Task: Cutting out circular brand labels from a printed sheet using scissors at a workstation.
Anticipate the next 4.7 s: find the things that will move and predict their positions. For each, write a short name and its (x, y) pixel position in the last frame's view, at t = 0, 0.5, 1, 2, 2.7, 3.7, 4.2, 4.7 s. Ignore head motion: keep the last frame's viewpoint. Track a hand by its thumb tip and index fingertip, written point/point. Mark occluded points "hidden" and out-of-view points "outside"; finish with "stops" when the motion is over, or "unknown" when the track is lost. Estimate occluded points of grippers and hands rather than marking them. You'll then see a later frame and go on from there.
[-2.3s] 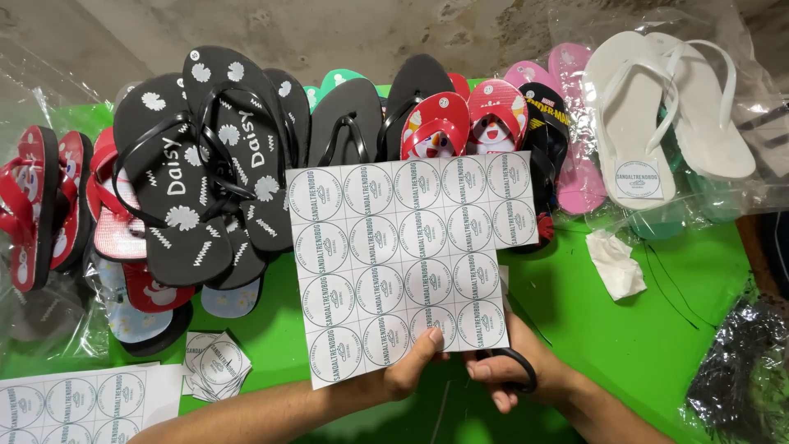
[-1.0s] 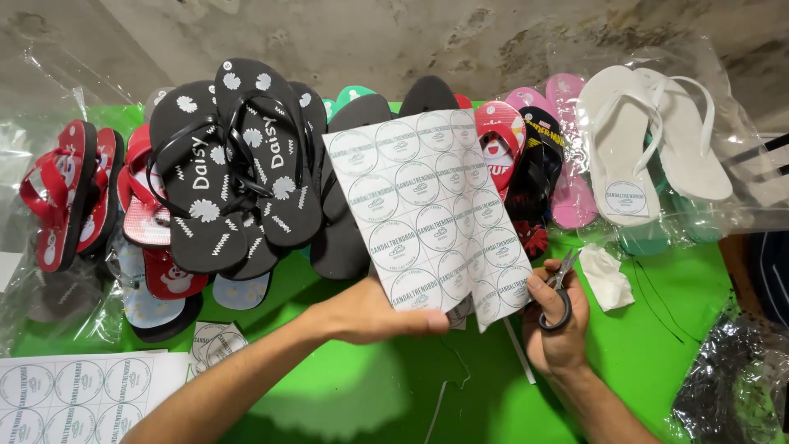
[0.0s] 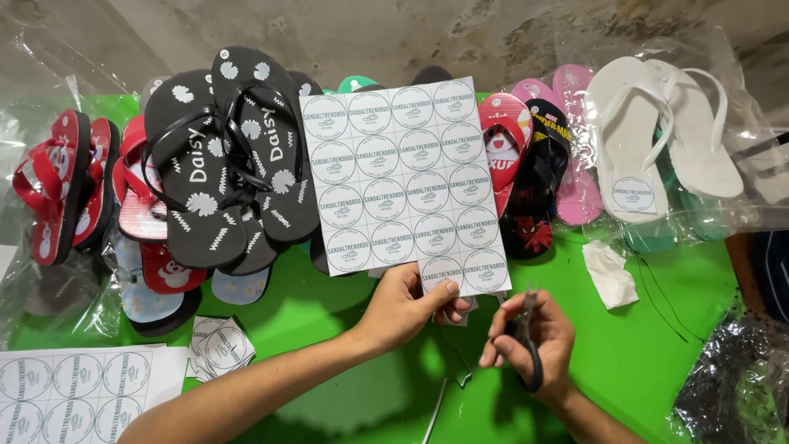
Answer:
black-handled scissors: (526, 335) (485, 349) (486, 344) (485, 339) stops
left hand: (454, 282)/(458, 289) (456, 285)/(455, 280) (461, 299)/(458, 294) stops
right hand: (496, 339)/(504, 313) (458, 364)/(466, 308) (458, 353)/(463, 309) (458, 350)/(464, 307) stops

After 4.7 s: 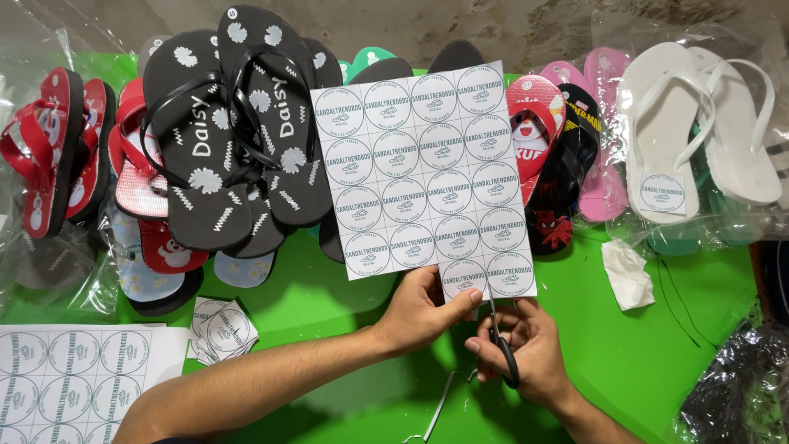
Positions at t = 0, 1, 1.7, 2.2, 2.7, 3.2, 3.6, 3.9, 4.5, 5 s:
left hand: (477, 294)/(474, 288) (471, 286)/(470, 298) (474, 289)/(470, 303) (473, 288)/(469, 304) (475, 288)/(470, 305) (474, 288)/(469, 305) stops

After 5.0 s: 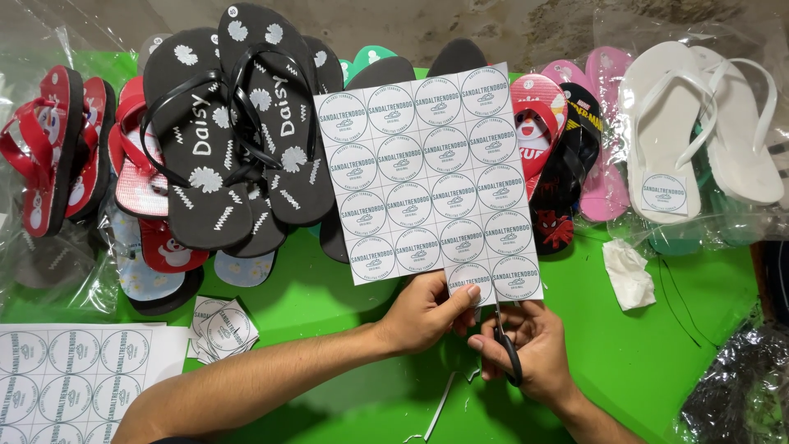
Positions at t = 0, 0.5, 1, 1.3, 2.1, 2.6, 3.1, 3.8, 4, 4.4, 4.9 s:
left hand: (476, 290)/(469, 311) (475, 290)/(468, 310) (478, 294)/(469, 314) (479, 294)/(468, 315) (478, 294)/(467, 317) (478, 294)/(468, 318) (479, 294)/(466, 320) (481, 298)/(468, 325) stops

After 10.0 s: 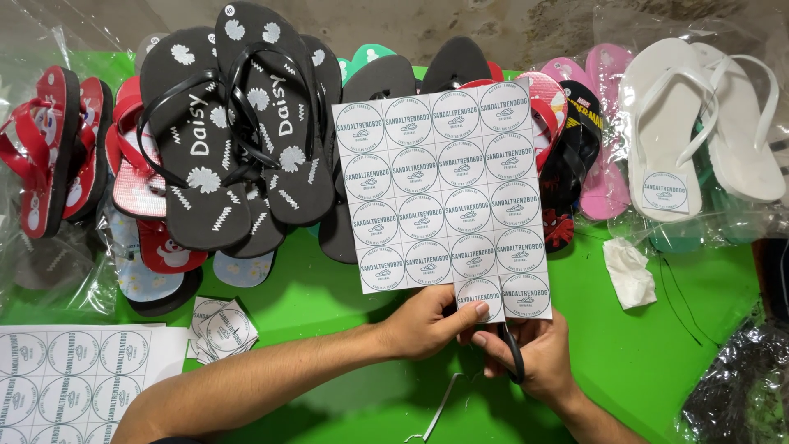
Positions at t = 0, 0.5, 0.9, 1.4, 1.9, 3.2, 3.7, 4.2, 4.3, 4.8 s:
printed label sheet: (443, 194) (443, 194) (442, 195) (444, 194) (454, 189) (445, 170) (496, 188) (515, 180) (512, 180) (497, 174)
black-handled scissors: (508, 334) (508, 334) (508, 334) (508, 334) (509, 331) (549, 321) (541, 330) (538, 334) (528, 335) (511, 343)
left hand: (483, 308)/(468, 327) (484, 308)/(469, 329) (484, 309)/(469, 329) (485, 308)/(468, 329) (482, 305)/(466, 323) (447, 291)/(450, 280) (443, 296)/(443, 276) (471, 326)/(469, 273) (475, 303)/(470, 312) (470, 295)/(460, 276)
right hand: (473, 336)/(482, 305) (474, 336)/(480, 306) (474, 336)/(479, 307) (474, 336)/(478, 312) (476, 338)/(493, 335) (516, 318)/(540, 305) (508, 334)/(519, 301) (502, 342)/(519, 285) (492, 343)/(508, 289) (483, 356)/(482, 327)

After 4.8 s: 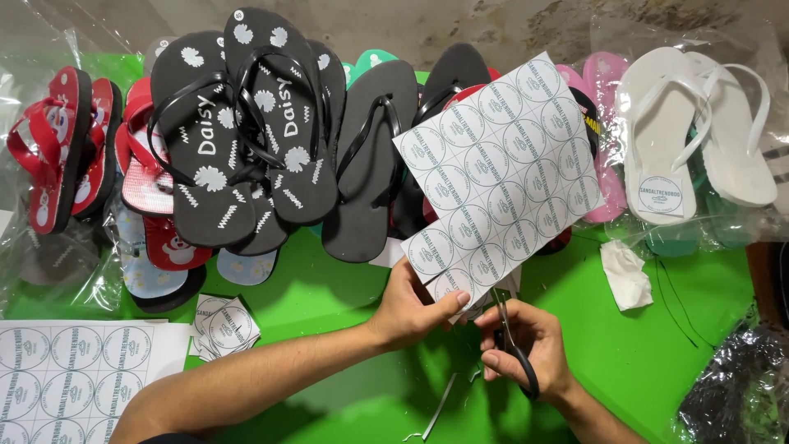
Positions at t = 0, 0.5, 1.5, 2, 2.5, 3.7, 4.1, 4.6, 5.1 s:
printed label sheet: (497, 176) (504, 171) (515, 179) (519, 185) stops
black-handled scissors: (509, 342) (494, 343) (497, 339) (498, 339) (497, 338) (496, 336) (496, 333) stops
left hand: (470, 294)/(459, 276) (462, 291)/(460, 273) (469, 294)/(467, 264) (474, 298)/(474, 271) (474, 301)/(472, 278) (474, 300)/(473, 262) (474, 298)/(474, 268) stops
right hand: (482, 355)/(481, 326) (471, 366)/(472, 340) (472, 355)/(480, 305) (472, 355)/(484, 322) stops

